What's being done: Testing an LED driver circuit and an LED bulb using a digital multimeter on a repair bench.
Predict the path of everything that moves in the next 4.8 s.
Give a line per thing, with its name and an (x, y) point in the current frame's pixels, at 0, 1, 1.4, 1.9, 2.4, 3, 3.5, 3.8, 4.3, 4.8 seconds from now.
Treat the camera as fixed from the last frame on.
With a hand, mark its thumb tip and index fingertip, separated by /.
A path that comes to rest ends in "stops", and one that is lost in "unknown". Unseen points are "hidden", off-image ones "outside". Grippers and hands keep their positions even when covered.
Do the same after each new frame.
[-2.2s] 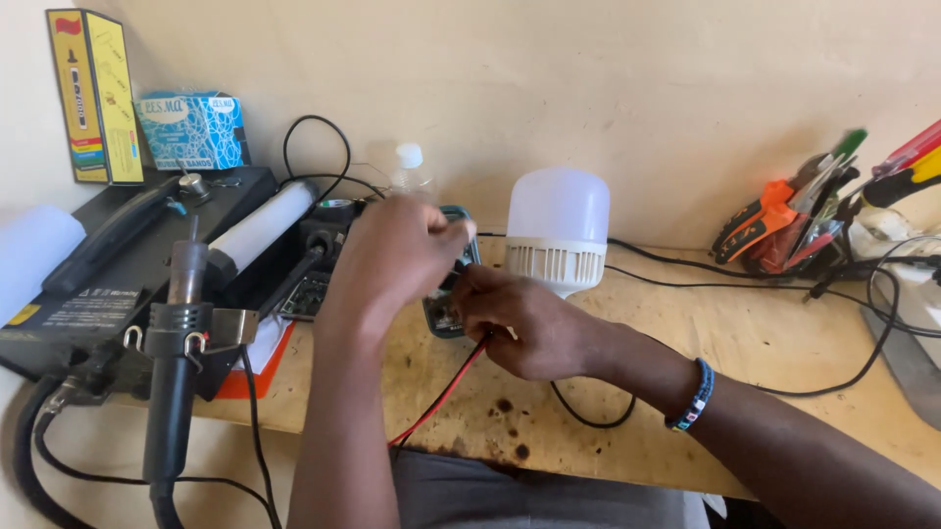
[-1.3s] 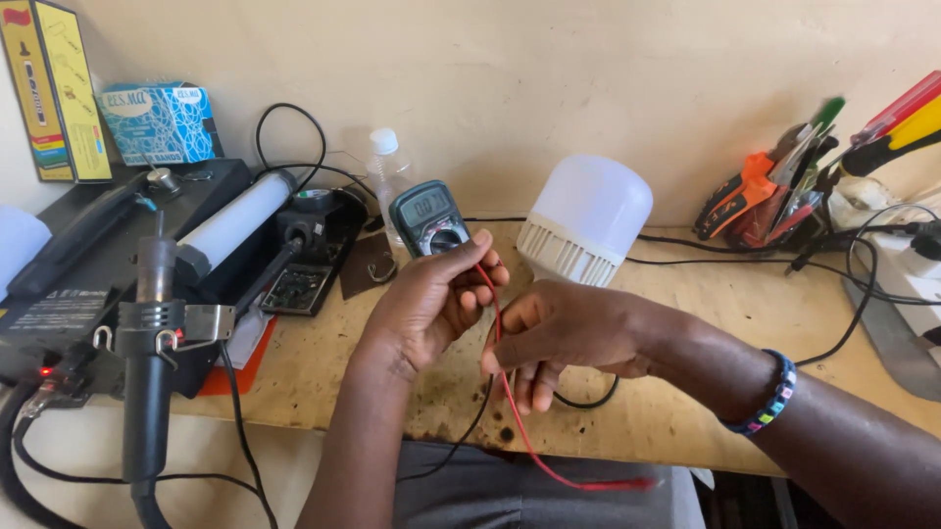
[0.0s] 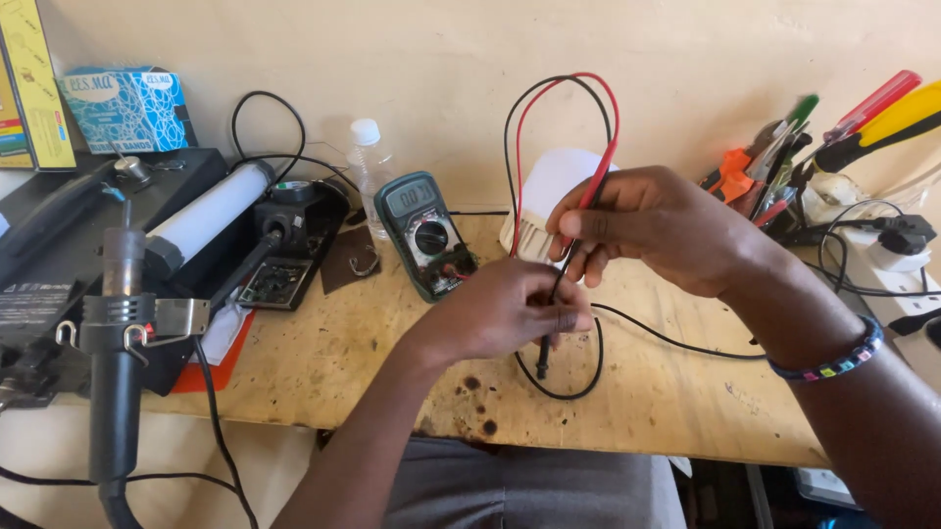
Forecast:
red test probe with lead: (588, 198) (623, 203) (636, 212) (651, 232) (612, 305) (631, 279) (613, 262) (622, 266) (639, 267) (668, 249)
black test probe with lead: (553, 316) (538, 298) (534, 294) (536, 290) (547, 299) (545, 305) (548, 304) (543, 295) (534, 293) (535, 289)
black power cord with stripped ends: (566, 395) (566, 395) (566, 395) (566, 395) (566, 395) (566, 395) (566, 395) (560, 420) stops
left hand: (594, 320)/(581, 329) (571, 282)/(578, 302) (570, 277)/(544, 314) (568, 281)/(560, 318) (569, 306)/(558, 313) (577, 317)/(570, 308) (585, 322)/(577, 305) (570, 306)/(574, 294) (562, 303)/(573, 296) (575, 295)/(582, 302)
right hand: (566, 228)/(556, 240) (628, 228)/(594, 184) (636, 243)/(625, 208) (636, 255)/(633, 258) (589, 326)/(582, 308) (609, 304)/(607, 289) (603, 283)/(599, 230) (602, 291)/(613, 261) (634, 261)/(624, 263) (625, 254)/(621, 254)

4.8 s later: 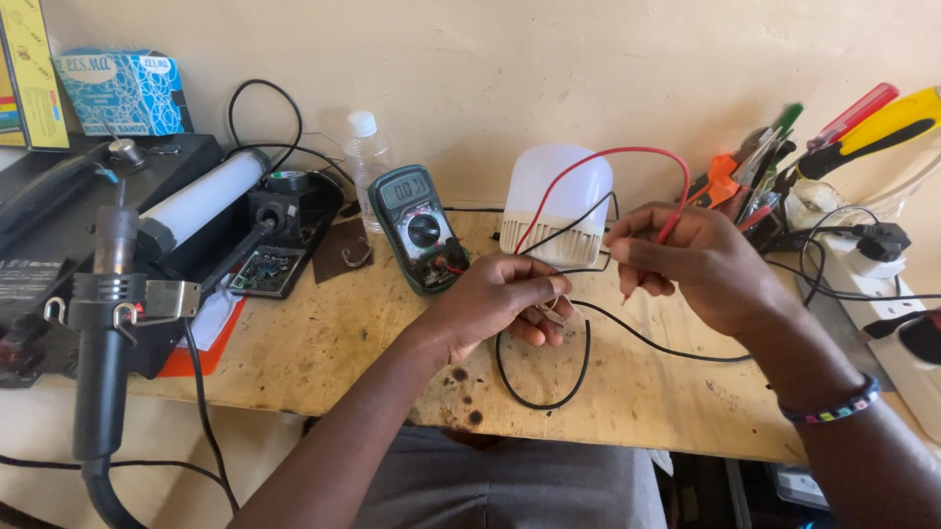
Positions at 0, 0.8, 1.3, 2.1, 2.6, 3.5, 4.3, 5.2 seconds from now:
red test probe with lead: (656, 244) (656, 227) (664, 227) (618, 281) (628, 275) (608, 291) (612, 298) (616, 309)
black test probe with lead: (526, 281) (516, 266) (529, 289) (531, 322) (542, 313) (536, 321) (538, 321) (535, 337)
left hand: (565, 287)/(572, 295) (527, 234)/(546, 236) (569, 300)/(591, 284) (556, 344)/(562, 327) (560, 335)/(562, 322) (557, 333)/(564, 326) (558, 334)/(560, 324) (571, 345)/(588, 341)
right hand: (614, 248)/(611, 249) (617, 184)/(615, 240) (610, 260)/(615, 258) (593, 313)/(594, 312) (596, 303)/(595, 295) (589, 321)/(582, 303) (584, 324)/(585, 308) (588, 341)/(587, 324)

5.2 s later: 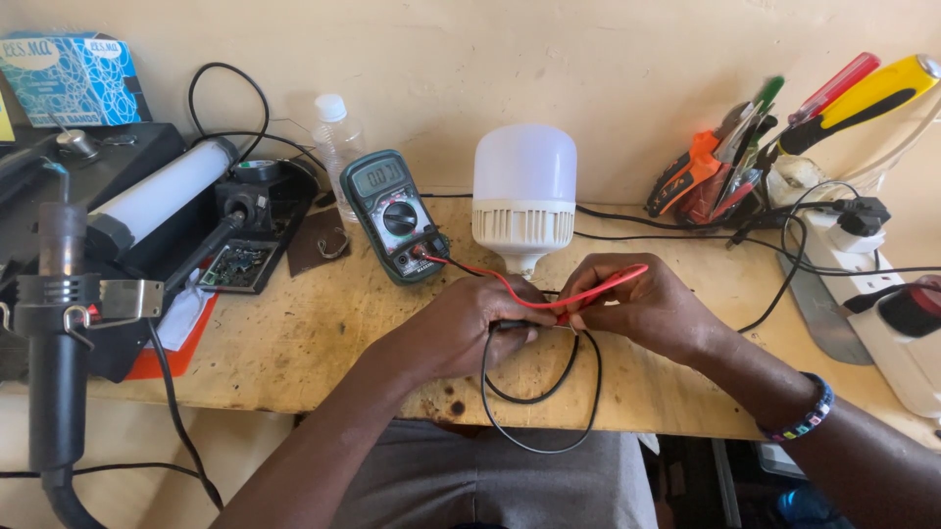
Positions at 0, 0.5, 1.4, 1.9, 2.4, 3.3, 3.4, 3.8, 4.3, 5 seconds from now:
red test probe with lead: (595, 292) (610, 261) (595, 284) (594, 288) (600, 296) stops
black test probe with lead: (513, 323) (516, 340) (509, 346) (505, 343) (525, 291) (533, 285) stops
left hand: (549, 330)/(567, 326) (539, 347)/(559, 328) (515, 350)/(555, 338) (512, 346)/(556, 335) (533, 302)/(555, 285) (540, 293)/(558, 293) (539, 294)/(557, 292) (538, 293)/(557, 291) (546, 294)/(559, 291) (543, 293)/(557, 301)
right hand: (567, 326)/(567, 308) (578, 286)/(584, 269) (568, 313)/(572, 294) (571, 316)/(571, 298) (578, 316)/(575, 299) (576, 320)/(576, 303) (577, 319)/(576, 303) (577, 318)/(578, 303) (574, 316)/(574, 302) (567, 317)/(579, 309)

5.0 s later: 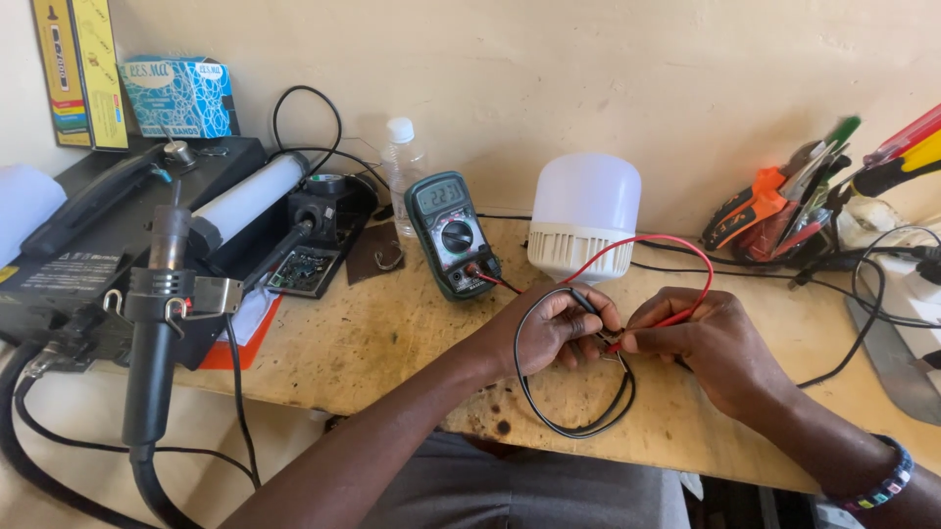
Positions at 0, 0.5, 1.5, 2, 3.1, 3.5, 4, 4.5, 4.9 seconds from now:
red test probe with lead: (659, 325) (661, 323) (659, 323) (658, 325) (661, 323) (661, 323) (661, 324) (654, 275) (617, 240)
black test probe with lead: (591, 310) (590, 310) (589, 310) (589, 312) (589, 310) (588, 309) (588, 309) (587, 303) (561, 273)
left hand: (600, 318)/(614, 327) (598, 319)/(609, 328) (598, 318)/(606, 326) (597, 320)/(610, 325) (598, 319)/(610, 330) (596, 317)/(608, 330) (596, 318)/(608, 329) (607, 320)/(625, 314) (574, 288)/(597, 259)
right hand: (622, 345)/(635, 338) (622, 344)/(633, 338) (622, 345)/(636, 339) (629, 347)/(632, 331) (622, 344)/(633, 338) (622, 345)/(633, 340) (622, 344)/(633, 341) (636, 293)/(643, 249) (594, 256)/(573, 250)

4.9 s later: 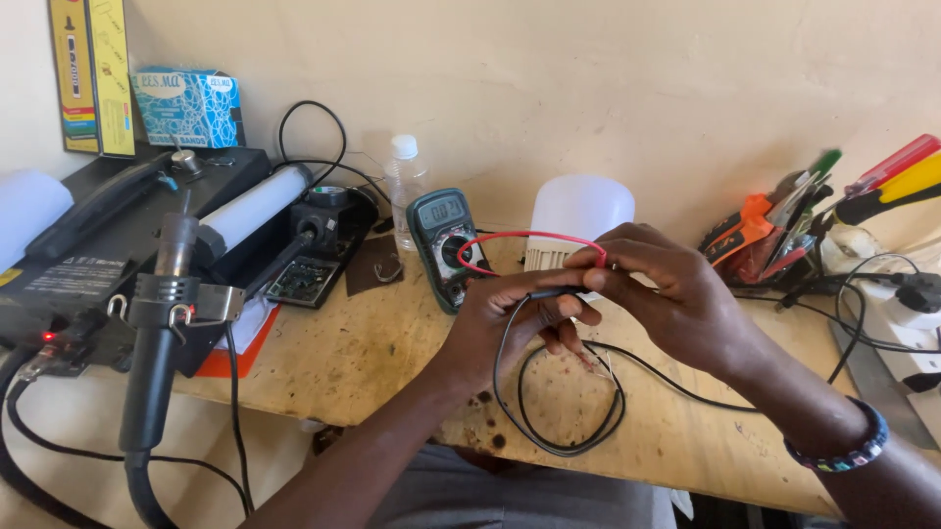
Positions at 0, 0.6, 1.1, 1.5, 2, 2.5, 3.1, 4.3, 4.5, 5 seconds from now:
green digital multimeter: (451, 248) (451, 248) (451, 248) (451, 248) (451, 248) (456, 252) (396, 247) (386, 213) (405, 253) (385, 315)
red test probe with lead: (615, 262) (584, 138) (669, 43) (575, 135) (502, 232) (469, 264) (360, 300) (308, 494) (308, 494) hidden
black test probe with lead: (562, 292) (538, 173) (617, 93) (532, 155) (468, 424) (459, 341) stops
left hand: (573, 307)/(595, 280) (555, 287)/(551, 283) (571, 401)/(618, 393) (539, 275)/(541, 273) (541, 315)/(550, 344) (592, 369)/(542, 391) (582, 373)/(573, 398) (538, 320)/(542, 335) (510, 306)/(509, 320) (488, 362)/(481, 376)
right hand: (593, 277)/(572, 270) (576, 140)/(553, 124) (669, 55)/(643, 47) (570, 148)/(548, 125) (487, 245)/(485, 204) (450, 247)/(478, 217) (410, 234)/(420, 237) (394, 196)/(397, 215) (415, 239)/(421, 246) (399, 303)/(406, 296)

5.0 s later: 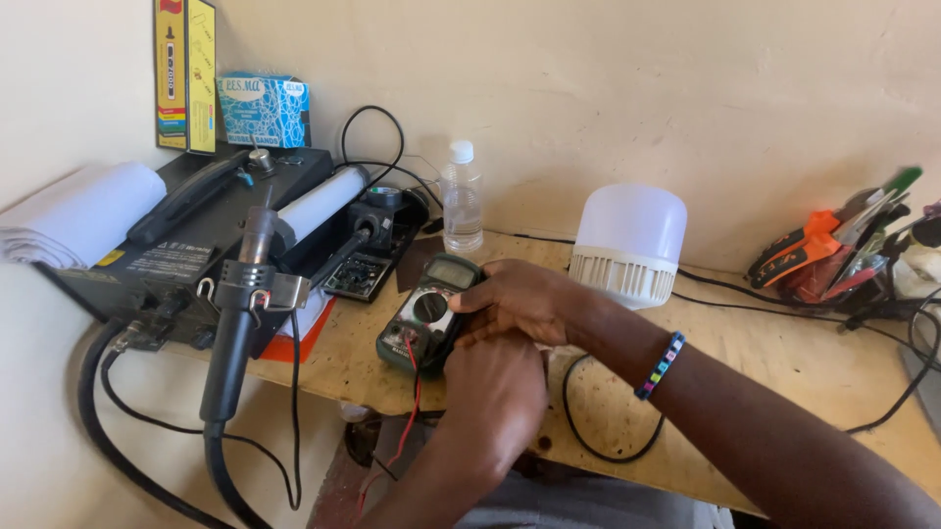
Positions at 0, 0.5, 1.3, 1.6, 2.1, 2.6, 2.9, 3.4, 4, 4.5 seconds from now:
green digital multimeter: (431, 312) (413, 332) (400, 342) (396, 334) stops
large white LED bulb: (626, 248) (626, 248) (640, 259) (643, 257) (641, 253) (642, 249) (663, 247) (708, 250) stops
black power cord with stripped ends: (615, 460) (615, 460) (615, 460) (615, 460) (615, 460) (615, 460) (615, 460) (615, 460) (606, 429) (652, 423)
left hand: (527, 364)/(520, 377) (557, 309)/(558, 324) (552, 231)/(545, 242) (556, 233)/(548, 240) (550, 221)/(543, 237) (563, 229)/(574, 224) (611, 225)/(598, 219) (597, 220)/(594, 216) (599, 228)/(590, 228) (603, 234)/(596, 233)
right hand: (445, 300)/(450, 295) (437, 273)/(425, 274) (403, 334)/(422, 324) (420, 291)/(414, 290) (429, 313)/(423, 283) (695, 200)/(686, 180) (715, 229)/(713, 221) (721, 267)/(719, 263) (919, 299)/(924, 296) outside/(932, 256)

